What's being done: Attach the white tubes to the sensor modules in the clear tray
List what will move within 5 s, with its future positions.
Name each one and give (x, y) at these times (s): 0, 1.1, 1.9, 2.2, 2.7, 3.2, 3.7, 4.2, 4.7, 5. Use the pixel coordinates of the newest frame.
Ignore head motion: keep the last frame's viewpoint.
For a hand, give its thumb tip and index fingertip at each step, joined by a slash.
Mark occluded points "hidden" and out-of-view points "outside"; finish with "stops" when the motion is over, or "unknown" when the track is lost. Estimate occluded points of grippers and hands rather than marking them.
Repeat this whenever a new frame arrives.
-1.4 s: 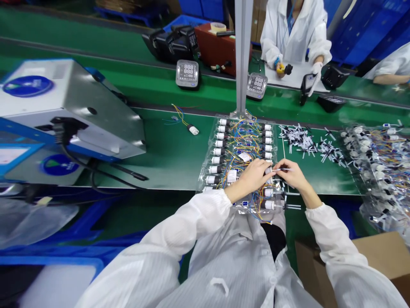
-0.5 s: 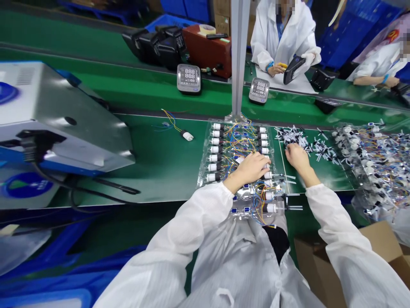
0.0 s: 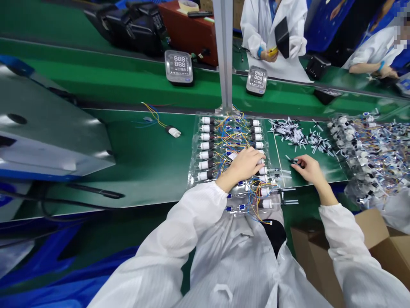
black connector with white tubes: (294, 162) (275, 160) (277, 158) (276, 158) (276, 160) (275, 160) (274, 160) (270, 159) stops
left hand: (264, 165)/(264, 161) (265, 164)/(264, 158) (265, 163)/(264, 157) (265, 163)/(263, 156) (266, 165)/(264, 159) (266, 165)/(264, 159) (266, 165)/(265, 160) (264, 155)/(260, 154) (258, 155)/(259, 152) (258, 155)/(260, 151)
right hand: (293, 164)/(294, 161) (268, 160)/(268, 160) (267, 159)/(269, 159) (267, 159)/(269, 160) (266, 159)/(267, 160) (267, 159)/(270, 160) (265, 160)/(267, 161) (280, 138)/(279, 138) (277, 132)/(275, 129) (272, 130)/(270, 131)

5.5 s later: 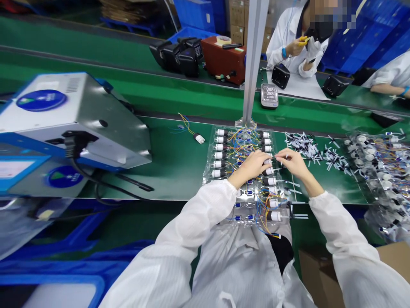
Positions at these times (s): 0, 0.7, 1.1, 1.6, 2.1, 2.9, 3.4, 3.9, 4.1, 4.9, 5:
black connector with white tubes: hidden hidden hidden hidden hidden (307, 167) (297, 152) (282, 154) stops
left hand: (271, 166)/(273, 160) (272, 166)/(272, 161) (273, 165)/(273, 162) (273, 167)/(274, 163) (274, 168)/(274, 162) (272, 159)/(272, 156) stops
right hand: (276, 158)/(275, 158) (273, 163)/(274, 163) (274, 163)/(274, 163) (273, 164)/(276, 165) (282, 164)/(281, 158) (303, 169)/(305, 167) (293, 155)/(296, 154) (274, 153)/(279, 153) stops

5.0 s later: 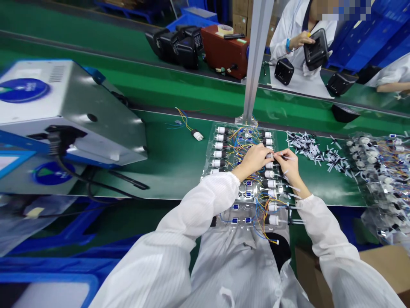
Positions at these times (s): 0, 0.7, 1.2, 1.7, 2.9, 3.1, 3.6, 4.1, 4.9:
black connector with white tubes: hidden hidden hidden (302, 161) (300, 168) (301, 166) (299, 139) (282, 148) (281, 149)
left hand: (273, 159)/(272, 154) (274, 159)/(273, 155) (274, 152)/(274, 150) (271, 152)/(271, 148) stops
right hand: (275, 155)/(279, 156) (274, 155)/(277, 157) (302, 151)/(302, 154) (301, 165)/(301, 166) (304, 171)/(297, 169) (305, 171)/(300, 172) (291, 141)/(297, 139) (273, 147)/(278, 148) (274, 147)/(280, 149)

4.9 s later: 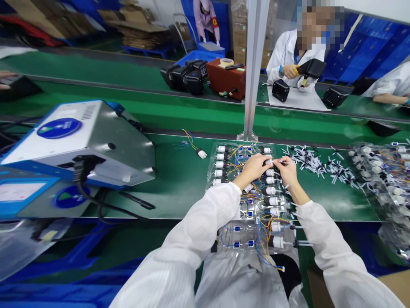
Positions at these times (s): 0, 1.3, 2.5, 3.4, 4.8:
black connector with white tubes: hidden hidden (295, 164) (290, 146) (275, 157)
right hand: (274, 161)/(280, 163) (274, 162)/(279, 163) (295, 167)/(298, 168) (278, 148)/(284, 147) (268, 156)/(272, 158)

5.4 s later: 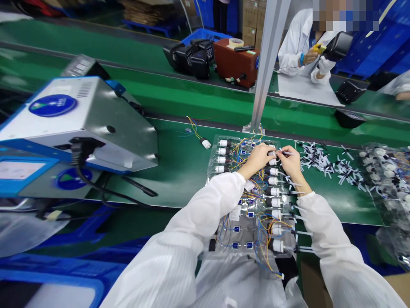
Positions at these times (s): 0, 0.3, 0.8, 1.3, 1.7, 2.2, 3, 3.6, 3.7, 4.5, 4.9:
black connector with white tubes: hidden hidden (307, 173) (313, 186) (313, 189) (329, 163) (290, 142) (287, 146) (285, 147) stops
right hand: (277, 152)/(280, 153) (278, 154)/(281, 152) (305, 172)/(306, 172) (311, 185)/(316, 185) (309, 189)/(306, 185) (329, 158)/(327, 153) (282, 140)/(285, 140) (279, 144)/(279, 145) stops

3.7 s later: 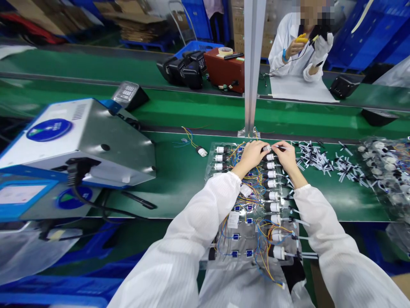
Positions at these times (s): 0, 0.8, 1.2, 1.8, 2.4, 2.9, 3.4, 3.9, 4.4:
small white paper label: (245, 190) (245, 190) (245, 190) (245, 190) (245, 190) (245, 190) (253, 183) stops
left hand: (269, 150)/(270, 146) (270, 150)/(270, 147) (270, 151)/(271, 148) (271, 151)/(271, 148) (273, 152)/(274, 147) (272, 138)/(272, 133) (258, 190)/(247, 185) (255, 182)/(248, 182) (252, 183)/(251, 183)
right hand: (273, 146)/(274, 147) (273, 148)/(275, 148) (272, 148)/(274, 150) (272, 147)/(276, 148) (277, 146)/(279, 145) (303, 140)/(302, 139) (301, 143)/(299, 143) stops

